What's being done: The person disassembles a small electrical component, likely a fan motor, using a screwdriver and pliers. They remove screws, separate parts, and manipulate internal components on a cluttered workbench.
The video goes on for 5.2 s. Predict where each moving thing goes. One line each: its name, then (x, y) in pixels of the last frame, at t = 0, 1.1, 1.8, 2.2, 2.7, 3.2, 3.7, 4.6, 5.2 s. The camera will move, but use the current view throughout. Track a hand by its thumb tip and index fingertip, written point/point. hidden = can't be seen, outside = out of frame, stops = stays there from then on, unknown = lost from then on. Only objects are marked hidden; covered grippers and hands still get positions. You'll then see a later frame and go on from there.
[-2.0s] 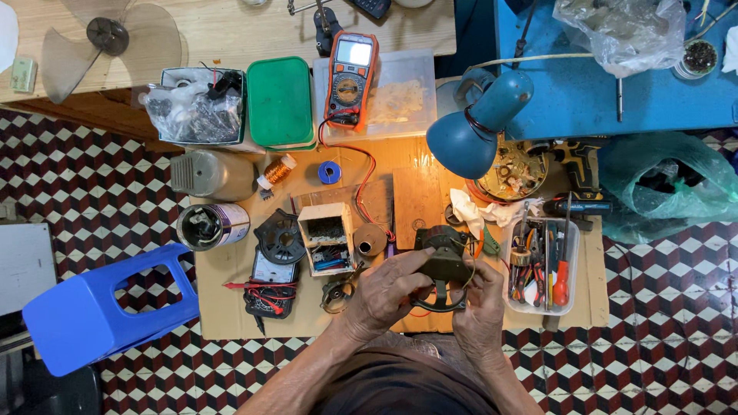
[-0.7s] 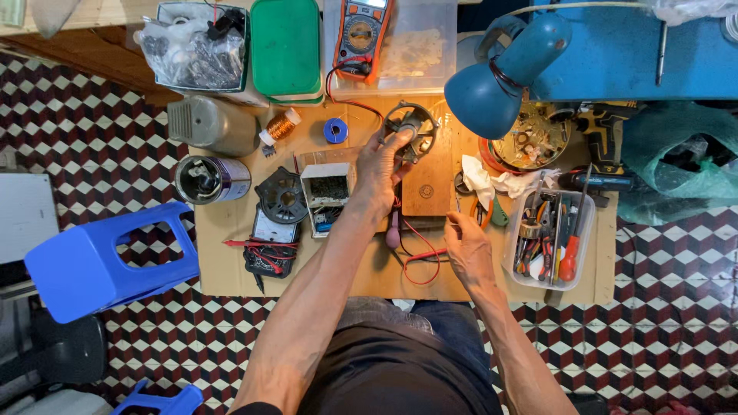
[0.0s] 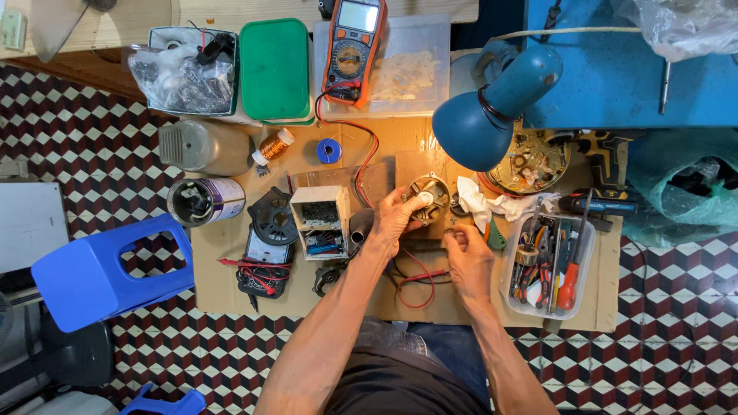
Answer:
left hand: (428, 198)/(419, 189) (424, 204)/(434, 195) (426, 204)/(429, 197) stops
right hand: (446, 233)/(451, 227) (441, 194)/(442, 190) (444, 199)/(453, 191) (440, 202)/(445, 195) stops

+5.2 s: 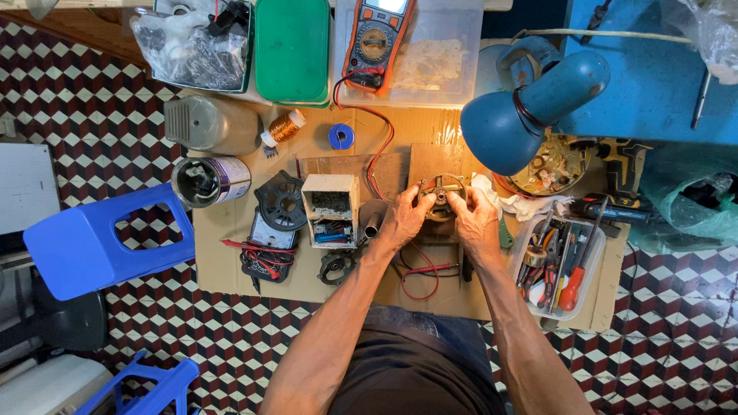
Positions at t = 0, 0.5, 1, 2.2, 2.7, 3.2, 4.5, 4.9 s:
round metal fan motor housing: (442, 199) (441, 202) (447, 213) (516, 262) (525, 286) (518, 280) (493, 262) (468, 249)
left hand: (432, 196)/(432, 190) (432, 198)/(429, 191) (438, 207)/(436, 184) (466, 271)/(460, 225) (487, 317)/(484, 264) (485, 309)/(482, 260) (478, 293)/(459, 226) (444, 259)/(433, 226)
right hand: (452, 194)/(452, 189) (450, 197)/(454, 194) (459, 210)/(464, 203) (540, 265)/(522, 249) (541, 267)/(520, 251) (533, 268)/(520, 248) (517, 257)/(510, 244) (483, 248)/(478, 244)

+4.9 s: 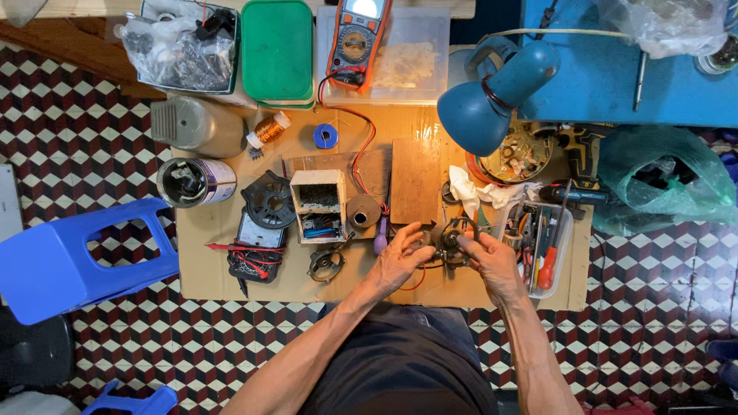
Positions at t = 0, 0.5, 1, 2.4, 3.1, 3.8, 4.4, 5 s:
round metal fan motor housing: (451, 243) (422, 236) (416, 237) (417, 232) (415, 225) (414, 229) (417, 187) (396, 189)
left hand: (429, 253)/(417, 224) (424, 241)/(419, 227) (419, 240)/(414, 232) (415, 232)/(410, 226) (413, 233)/(410, 221) (411, 232)/(406, 219) (406, 193)/(394, 166) (376, 173)/(380, 167)
right hand: (465, 240)/(460, 238) (431, 225)/(437, 231) (426, 227)/(433, 226) (426, 225)/(429, 230) (425, 219)/(429, 224) (427, 222)/(430, 222) (423, 199)/(425, 204) (399, 201)/(394, 206)

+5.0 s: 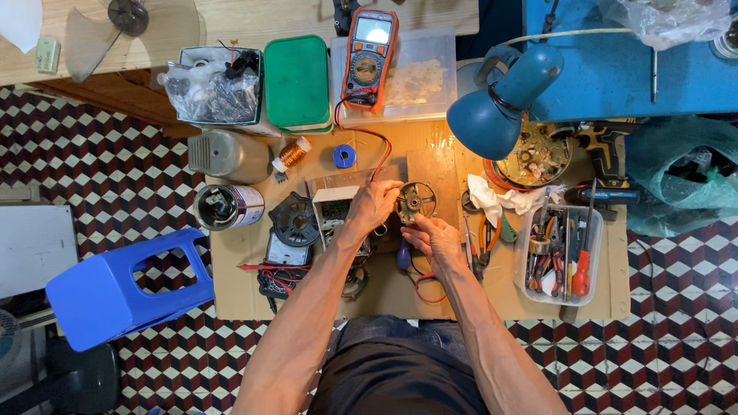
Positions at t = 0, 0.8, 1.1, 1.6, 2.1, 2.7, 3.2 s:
round metal fan motor housing: (415, 203) (418, 202) (416, 201) (417, 204) (414, 206) (439, 196) (439, 200)
left hand: (395, 188)/(398, 183) (401, 190)/(404, 183) (401, 194)/(403, 183) (410, 201)/(405, 186) (408, 205)/(406, 187) (433, 192)/(434, 178) (433, 196)/(414, 177)
right hand: (419, 215)/(415, 220) (430, 205)/(435, 200) (428, 207)/(434, 202) (431, 204)/(436, 200) (422, 206)/(424, 210) (446, 198)/(443, 197) (446, 204)/(441, 200)

